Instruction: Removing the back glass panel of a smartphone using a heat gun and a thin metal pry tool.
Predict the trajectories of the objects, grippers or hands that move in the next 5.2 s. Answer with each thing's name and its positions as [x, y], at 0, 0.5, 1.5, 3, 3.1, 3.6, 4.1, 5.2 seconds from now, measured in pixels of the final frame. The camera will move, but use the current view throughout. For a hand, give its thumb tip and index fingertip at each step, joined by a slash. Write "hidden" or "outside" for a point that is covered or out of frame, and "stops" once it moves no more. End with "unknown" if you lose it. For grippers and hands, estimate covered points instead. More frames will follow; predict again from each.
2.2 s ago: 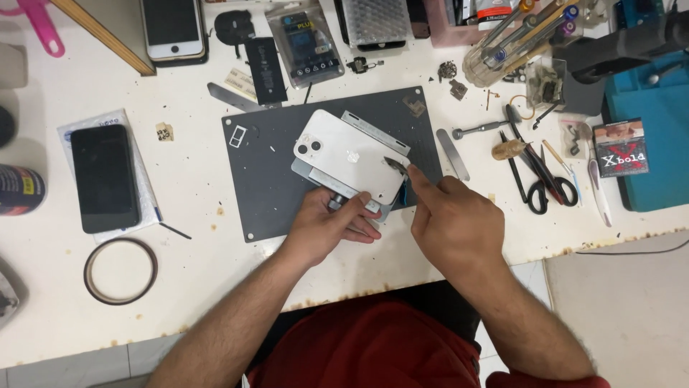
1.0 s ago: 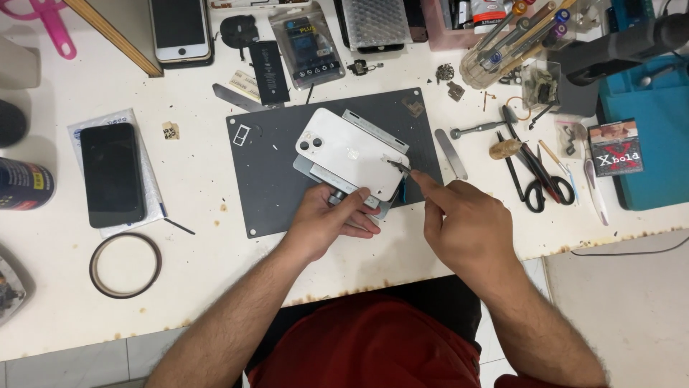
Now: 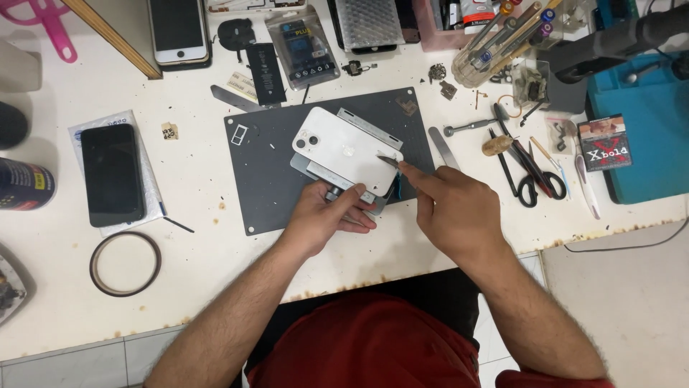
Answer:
metal scalpel: [409, 168] [414, 170] [408, 166] [410, 169] [408, 169] [408, 164] [409, 169] [411, 122]
right hand: [428, 182]/[410, 171] [427, 183]/[410, 171] [427, 177]/[407, 167] [425, 179]/[408, 171] [422, 180]/[407, 173] [427, 181]/[411, 167] [425, 183]/[413, 175] [406, 134]/[411, 137]

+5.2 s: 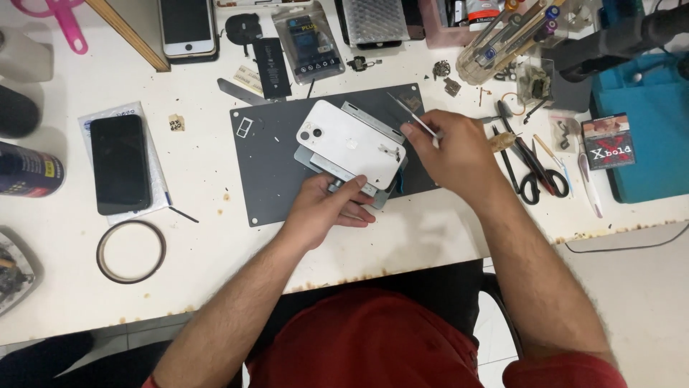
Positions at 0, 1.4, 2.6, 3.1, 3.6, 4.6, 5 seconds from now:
metal scalpel: [416, 117] [411, 173] [409, 171] [403, 170] [410, 172] [462, 146] [462, 146]
small amber needle-tip bottle: [502, 141] [502, 141] [502, 141] [502, 141] [502, 141] [507, 140] [446, 164]
left hand: [365, 177]/[361, 189] [340, 171]/[319, 134] [340, 171]/[320, 138] [339, 171]/[320, 138] [340, 171]/[324, 139] [338, 165]/[332, 140] [336, 164]/[330, 139]
right hand: [411, 129]/[415, 132] [423, 180]/[414, 169] [425, 187]/[414, 172] [416, 180]/[408, 170] [423, 188]/[415, 177] [494, 146]/[513, 135] [431, 178]/[443, 148]

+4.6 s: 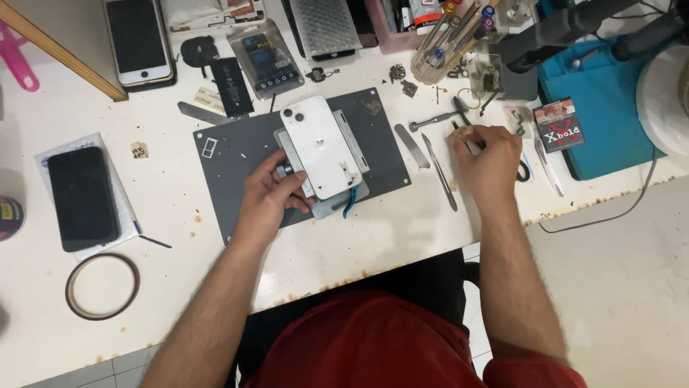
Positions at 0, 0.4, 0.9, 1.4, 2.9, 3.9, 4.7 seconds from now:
small amber needle-tip bottle: [464, 134] [407, 162] [382, 166] [372, 165] [371, 159] [383, 165] [371, 163]
right hand: [454, 141]/[469, 129] [395, 178]/[402, 147] [380, 164]/[375, 155] [369, 162]/[367, 159] [363, 155]/[362, 153] [377, 174]/[374, 151] [367, 168]/[359, 149]

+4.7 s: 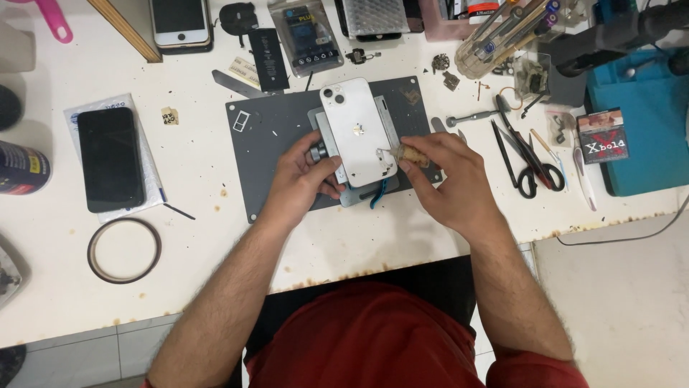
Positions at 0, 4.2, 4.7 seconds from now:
small amber needle-tip bottle: [412, 156] [503, 136] [503, 136]
left hand: [337, 161]/[329, 137] outside/[454, 385] [259, 156]/[367, 143]
right hand: [408, 161]/[403, 140] [610, 374]/[593, 333] [634, 241]/[621, 233]

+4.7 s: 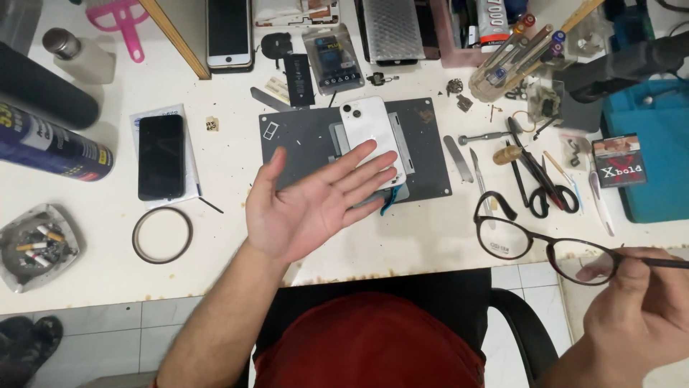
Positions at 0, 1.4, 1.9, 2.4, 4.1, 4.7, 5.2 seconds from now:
dark-framed eyeglasses: [544, 242] [525, 229] [513, 230] [505, 231] hidden hidden hidden
left hand: [282, 151]/[374, 147] [472, 387]/[469, 356] unknown
right hand: [635, 257]/[624, 250] [603, 237]/[590, 243] [584, 235]/[580, 237] [579, 239]/[573, 239] [588, 363]/[570, 323] [495, 199]/[496, 205] [490, 203]/[490, 192]

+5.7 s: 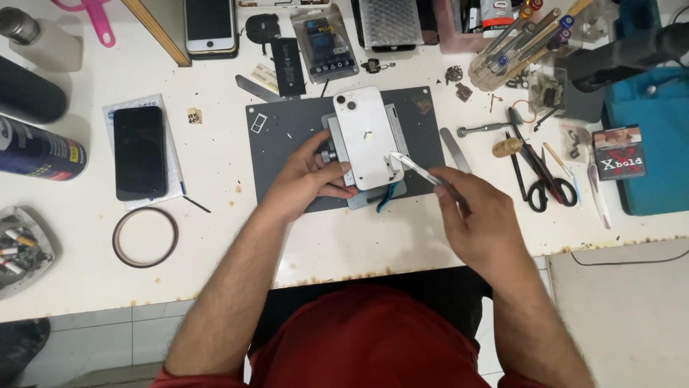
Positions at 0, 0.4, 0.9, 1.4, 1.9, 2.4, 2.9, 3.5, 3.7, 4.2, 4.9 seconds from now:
metal scalpel: [424, 174] [414, 177] [409, 176] [415, 176] [418, 173] [418, 175] [413, 168] [416, 167] [412, 167] [403, 165] [409, 168]
left hand: [345, 167]/[333, 135] [348, 167]/[328, 124] [350, 168]/[329, 116] [348, 170]/[329, 118] [350, 169]/[330, 115] [350, 161]/[323, 123] [349, 162]/[329, 120] [350, 161]/[328, 118] [349, 160]/[329, 119] [350, 161]/[331, 119] [345, 158]/[329, 128]
right hand: [443, 186]/[432, 171] [435, 194]/[422, 184] [432, 199]/[417, 183] [438, 196]/[420, 183] [439, 189]/[422, 180] [430, 183]/[420, 168] [436, 181]/[417, 172] [437, 182]/[420, 170] [431, 183]/[415, 172] [421, 179]/[407, 170] [425, 189]/[413, 176]

